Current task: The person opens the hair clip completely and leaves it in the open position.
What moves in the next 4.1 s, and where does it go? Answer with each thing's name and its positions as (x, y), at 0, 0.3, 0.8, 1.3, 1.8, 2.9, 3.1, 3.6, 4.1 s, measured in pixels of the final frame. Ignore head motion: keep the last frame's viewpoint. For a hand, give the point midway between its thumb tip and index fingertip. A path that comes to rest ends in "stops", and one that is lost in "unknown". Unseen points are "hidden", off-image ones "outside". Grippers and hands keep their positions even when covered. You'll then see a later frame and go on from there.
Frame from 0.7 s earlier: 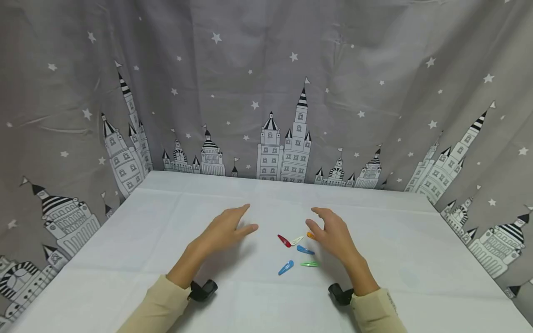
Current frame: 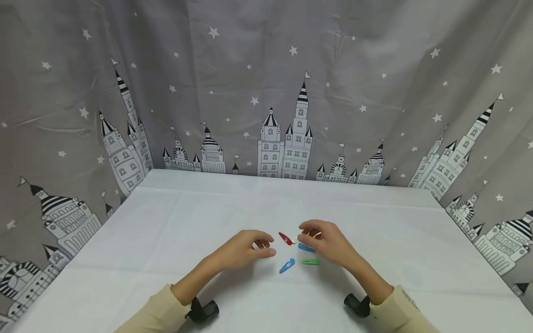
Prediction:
blue hair clip: (287, 265) (287, 265) (287, 265) (288, 264) (289, 265) (289, 265) (289, 266) (287, 260) (286, 241)
left hand: (265, 247) (271, 257) (274, 265) (273, 267) (273, 267) (271, 270) (270, 270) (270, 263) (271, 242)
right hand: (288, 233) (283, 244) (281, 253) (281, 258) (282, 263) (285, 266) (284, 267) (283, 262) (279, 246)

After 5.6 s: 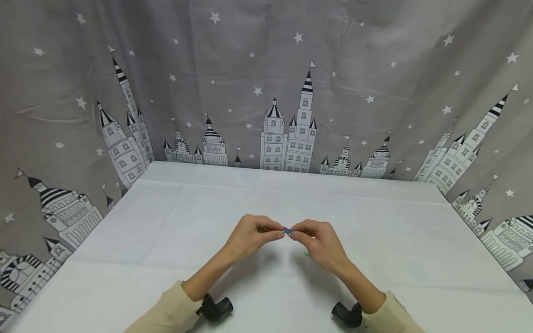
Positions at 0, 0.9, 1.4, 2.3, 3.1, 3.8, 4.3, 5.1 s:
blue hair clip: (287, 231) (287, 236) (289, 243) (289, 253) (286, 245) (285, 246) (281, 242) (255, 223)
left hand: (274, 232) (276, 238) (276, 245) (276, 255) (275, 245) (271, 245) (266, 241) (242, 223)
right hand: (279, 234) (280, 239) (281, 245) (283, 255) (281, 249) (280, 248) (275, 245) (252, 224)

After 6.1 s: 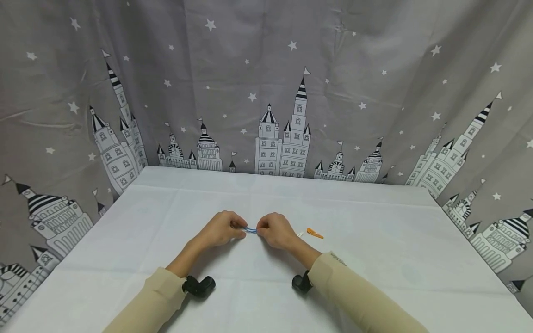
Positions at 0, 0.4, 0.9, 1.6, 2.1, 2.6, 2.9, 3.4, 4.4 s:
left hand: (236, 230) (237, 230) (237, 230) (236, 231) (237, 230) (239, 224) (247, 221) (271, 225) (274, 234)
right hand: (248, 231) (249, 231) (248, 231) (248, 232) (249, 232) (259, 232) (275, 229) (285, 231) (277, 239)

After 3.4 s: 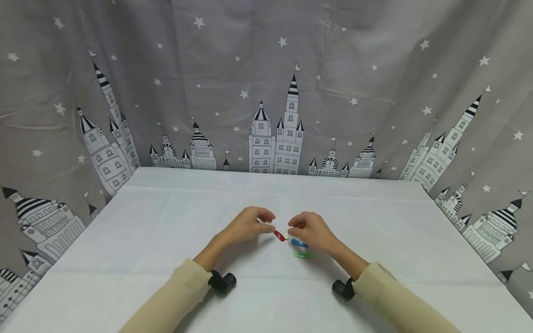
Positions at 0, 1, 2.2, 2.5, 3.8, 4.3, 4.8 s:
left hand: (265, 223) (268, 232) (266, 235) (266, 236) (266, 234) (266, 231) (260, 235)
right hand: (278, 228) (271, 237) (273, 238) (273, 238) (274, 236) (272, 232) (266, 236)

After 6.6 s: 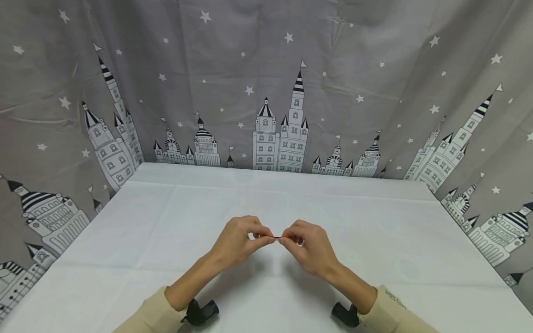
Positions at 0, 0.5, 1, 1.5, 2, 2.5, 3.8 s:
red hair clip: (277, 237) (278, 237) (277, 239) (277, 241) (275, 242) (273, 242) (251, 233)
left hand: (264, 240) (266, 239) (265, 241) (264, 242) (260, 244) (259, 242) (237, 233)
right hand: (270, 241) (273, 240) (271, 242) (271, 245) (270, 246) (269, 246) (246, 234)

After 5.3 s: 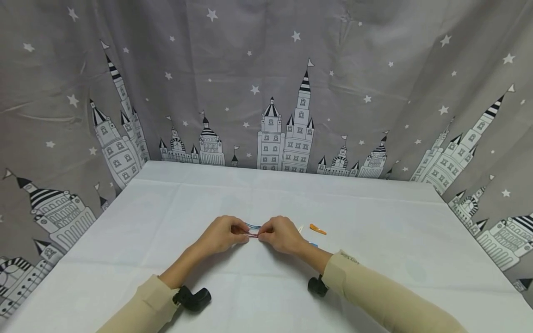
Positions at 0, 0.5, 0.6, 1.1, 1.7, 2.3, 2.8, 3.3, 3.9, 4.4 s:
left hand: (239, 234) (238, 235) (238, 235) (238, 235) (238, 235) (249, 227) (270, 225) (283, 229) stops
right hand: (249, 236) (249, 236) (249, 236) (249, 236) (250, 236) (259, 229) (277, 225) (292, 224) (295, 221) (293, 226)

